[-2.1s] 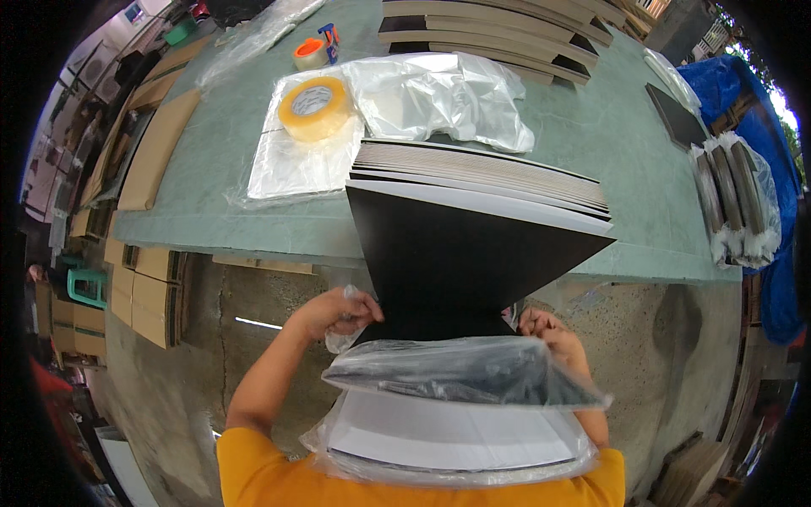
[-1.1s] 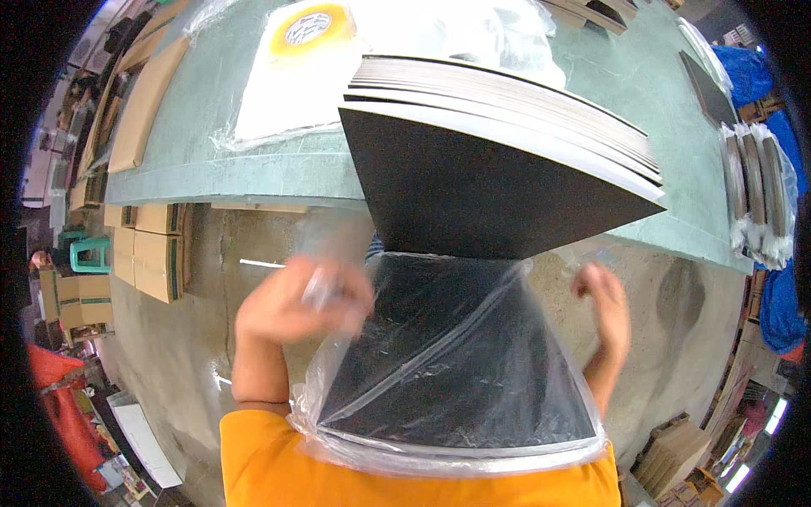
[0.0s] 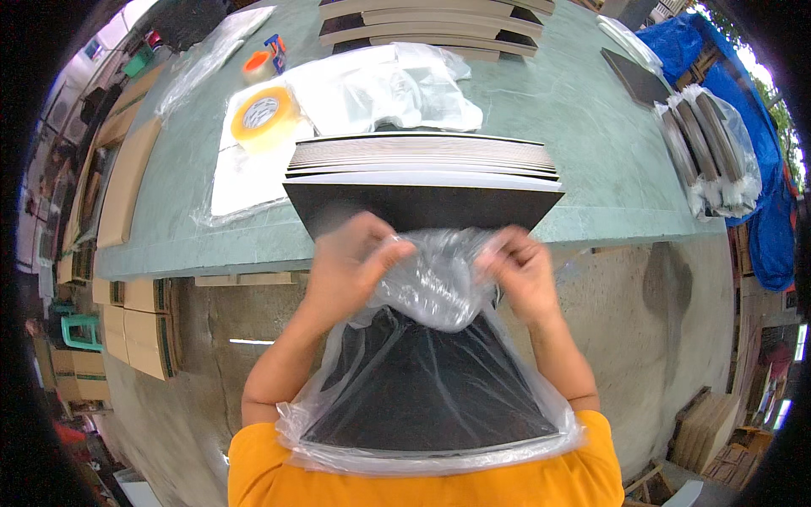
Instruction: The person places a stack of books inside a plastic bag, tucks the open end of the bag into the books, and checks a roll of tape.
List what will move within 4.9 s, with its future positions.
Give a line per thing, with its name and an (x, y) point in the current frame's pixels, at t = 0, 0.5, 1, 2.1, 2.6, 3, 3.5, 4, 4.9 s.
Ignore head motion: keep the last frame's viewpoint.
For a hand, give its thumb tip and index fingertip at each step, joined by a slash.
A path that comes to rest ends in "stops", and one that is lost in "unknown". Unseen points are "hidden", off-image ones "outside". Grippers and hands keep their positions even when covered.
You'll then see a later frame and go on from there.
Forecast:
clear plastic bag: (437, 276) (400, 248) (370, 246) (469, 322) (474, 329) (431, 308) (418, 244) (420, 289) (434, 371)
black and white board sheet: (424, 210) (424, 210) (424, 210) (424, 210) (424, 210) (424, 210) (407, 235) (420, 297) (435, 373)
left hand: (404, 246)/(389, 249) (326, 214)/(317, 223) (289, 216)/(283, 230) (451, 346)/(449, 330) (415, 329)/(425, 331) (346, 340)/(344, 329) (260, 237)/(284, 178) (268, 292)/(283, 266) (374, 348)/(381, 332)
right hand: (490, 272)/(484, 252) (488, 296)/(480, 270) (448, 275)/(447, 263) (498, 331)/(502, 290) (502, 346)/(485, 370) (513, 345)/(522, 327) (581, 251)/(570, 207) (588, 288)/(582, 268) (460, 336)/(451, 324)

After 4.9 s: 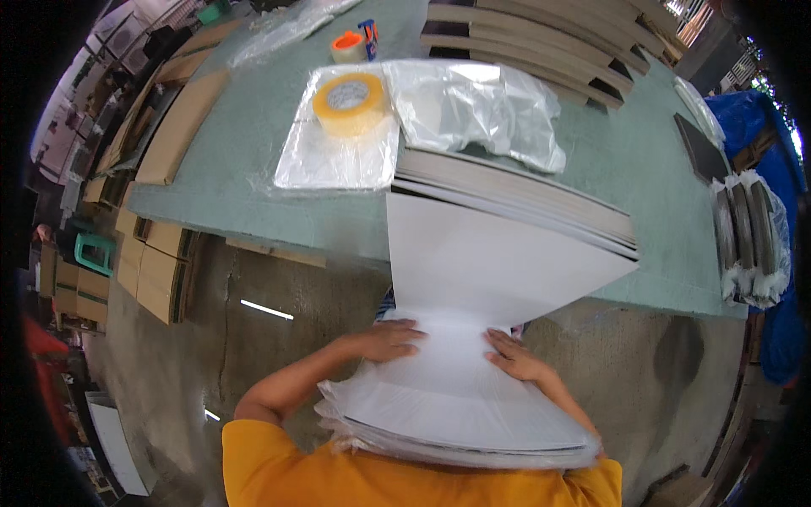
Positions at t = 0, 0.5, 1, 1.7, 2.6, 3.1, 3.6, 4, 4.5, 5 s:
yellowish clear tape roll: (350, 104) (340, 104) (389, 37) (551, 336) (317, 80) (326, 114) stops
clear plastic bag: hidden hidden hidden hidden hidden (483, 107) (489, 93) outside (494, 273) (478, 281)
left hand: (409, 356)/(419, 342) (334, 103)/(331, 117) (326, 49)/(313, 12) (458, 347)/(498, 260) (281, 99)/(294, 108) (512, 133)/(516, 112) (506, 46)/(507, 49) (299, 28)/(277, 7) (466, 232)/(473, 225) (456, 228)/(474, 229)
right hand: (492, 364)/(485, 350) (561, 333)/(559, 320) (558, 323)/(591, 199) (567, 379)/(580, 304) (571, 326)/(569, 323) (522, 386)/(507, 371) (519, 392)/(497, 370) (489, 361)/(483, 337) (582, 303)/(527, 281) (517, 307)/(525, 283)

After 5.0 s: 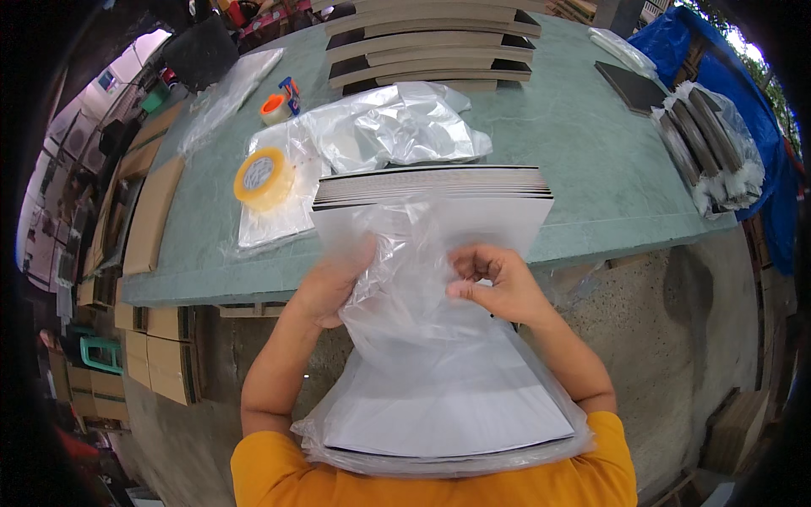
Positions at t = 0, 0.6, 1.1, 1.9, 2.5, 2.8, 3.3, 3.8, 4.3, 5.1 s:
clear plastic bag: (405, 279) (410, 260) (421, 296) (353, 291) (495, 316) (443, 329) (360, 258) (436, 326) (446, 394) (439, 421)
black and white board sheet: (456, 231) (456, 231) (456, 231) (456, 231) (456, 231) (456, 231) (409, 265) (439, 333) (449, 395) (439, 421)
left hand: (365, 239)/(390, 236) (321, 227)/(335, 213) (277, 270)/(276, 267) (418, 313)/(398, 297) (376, 333)/(390, 324) (377, 369)/(370, 361) (266, 230)/(259, 201) (322, 333)/(342, 313) (370, 327)/(364, 316) (420, 377)/(421, 370)
right hand: (451, 290)/(453, 267) (492, 302)/(489, 290) (543, 283)/(526, 284) (479, 303)/(481, 282) (497, 400)/(471, 393) (530, 346)/(528, 337) (549, 261)/(533, 217) (549, 317)/(521, 295) (506, 307)/(501, 292) (454, 376)/(446, 351)

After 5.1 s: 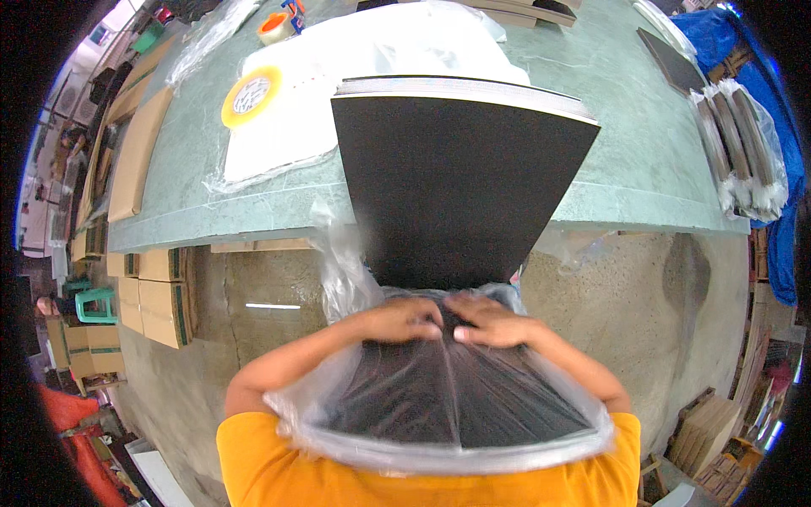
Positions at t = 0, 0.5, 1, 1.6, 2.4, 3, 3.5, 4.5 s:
clear plastic bag: (446, 387) (471, 404) stops
clear plastic bag: (348, 273) (451, 270) (452, 270) (445, 248) (430, 203) (538, 252) (528, 309) (466, 161)
black and white board sheet: (446, 387) (473, 406) stops
black and white board sheet: (456, 193) (456, 193) (456, 193) (456, 193) (456, 193) (456, 193) (456, 193) (455, 218)
left hand: (429, 334)/(429, 325) (482, 242)/(488, 198) (435, 249)/(445, 235) (487, 210)/(484, 161) (477, 234)/(466, 228) (499, 299)/(499, 282) (412, 246)/(431, 256) (310, 150)/(342, 94)
right hand: (465, 335)/(456, 304) (484, 266)/(479, 232) (527, 293)/(525, 183) (512, 264)/(516, 216) (514, 196)/(510, 221) (640, 261)/(632, 180) (518, 401)/(491, 370) (611, 191)/(601, 139)

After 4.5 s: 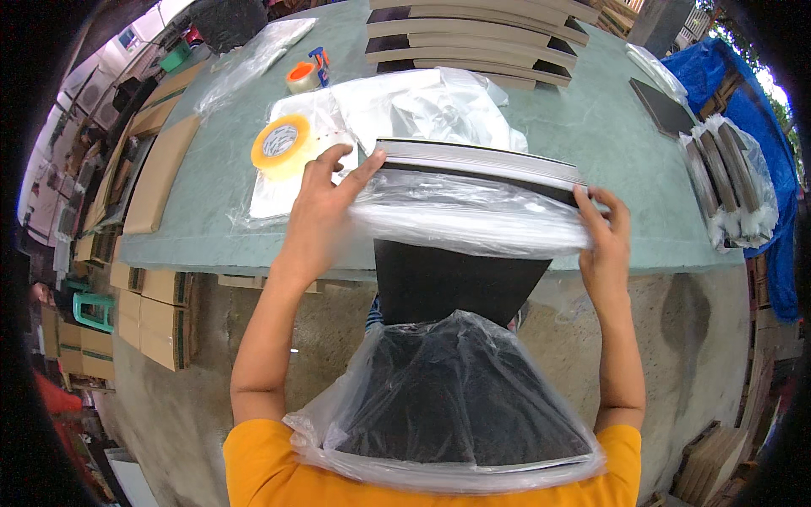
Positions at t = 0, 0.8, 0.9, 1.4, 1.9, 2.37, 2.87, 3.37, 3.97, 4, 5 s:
clear plastic bag: (469, 218) (468, 354) (456, 379) (459, 407) stops
clear plastic bag: hidden hidden hidden hidden (452, 112) (438, 95) (445, 321) (437, 281) (420, 280) (421, 277) (499, 276)
black and white board sheet: (459, 266) (467, 356) (456, 381) (459, 407) stops
left hand: (339, 200)/(371, 155) (351, 305)/(362, 305) (337, 373)/(367, 384) (412, 278)/(418, 267) (442, 108)/(454, 92) (409, 40)/(411, 43) (445, 332)/(442, 326) (374, 237)/(390, 245) (324, 204)/(324, 204) (319, 202)/(317, 201) (460, 250)/(463, 264)
right hand: (595, 240)/(585, 196) (571, 313)/(558, 313) (577, 363)/(541, 365) (555, 330)/(553, 319) outside (475, 402)/(437, 373) (486, 324)/(488, 290) (512, 312)/(503, 283) (511, 304)/(506, 303) (511, 302)/(507, 303) (496, 309)/(484, 293)

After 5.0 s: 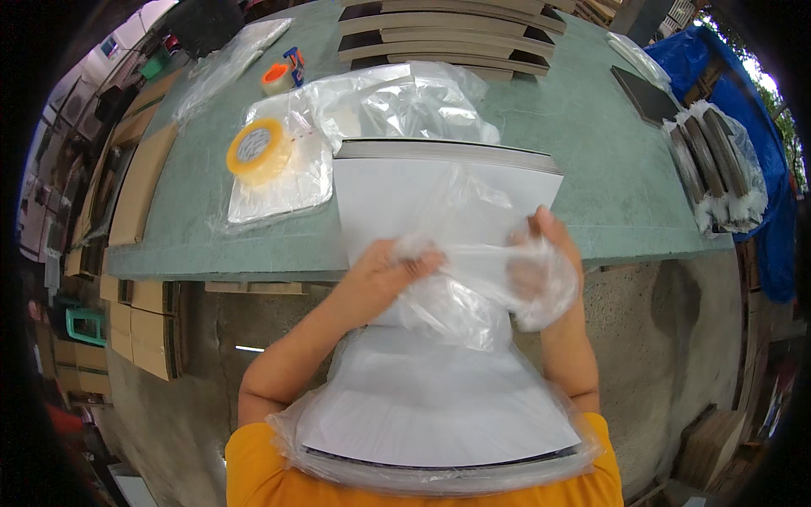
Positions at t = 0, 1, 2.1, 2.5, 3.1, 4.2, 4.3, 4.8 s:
clear plastic bag: (475, 273) (429, 298) (439, 399) (434, 407) (429, 399) stops
clear plastic bag: hidden hidden hidden hidden (427, 101) (418, 62) (409, 54) (342, 279)
black and white board sheet: (437, 215) (437, 215) (442, 399) (434, 412) (429, 399) stops
left hand: (430, 248)/(435, 262) (350, 332)/(346, 324) (355, 330)/(362, 323) (394, 418)/(418, 408) (429, 117)/(432, 90) (400, 7)/(397, 13) outside (393, 331)/(384, 316)
right hand: (472, 307)/(459, 291) (526, 313)/(524, 308) (505, 336)/(502, 334) (480, 422)/(433, 391) (441, 352)/(438, 335) (443, 367)/(430, 340) (441, 370)/(430, 343) (475, 337)/(463, 297)

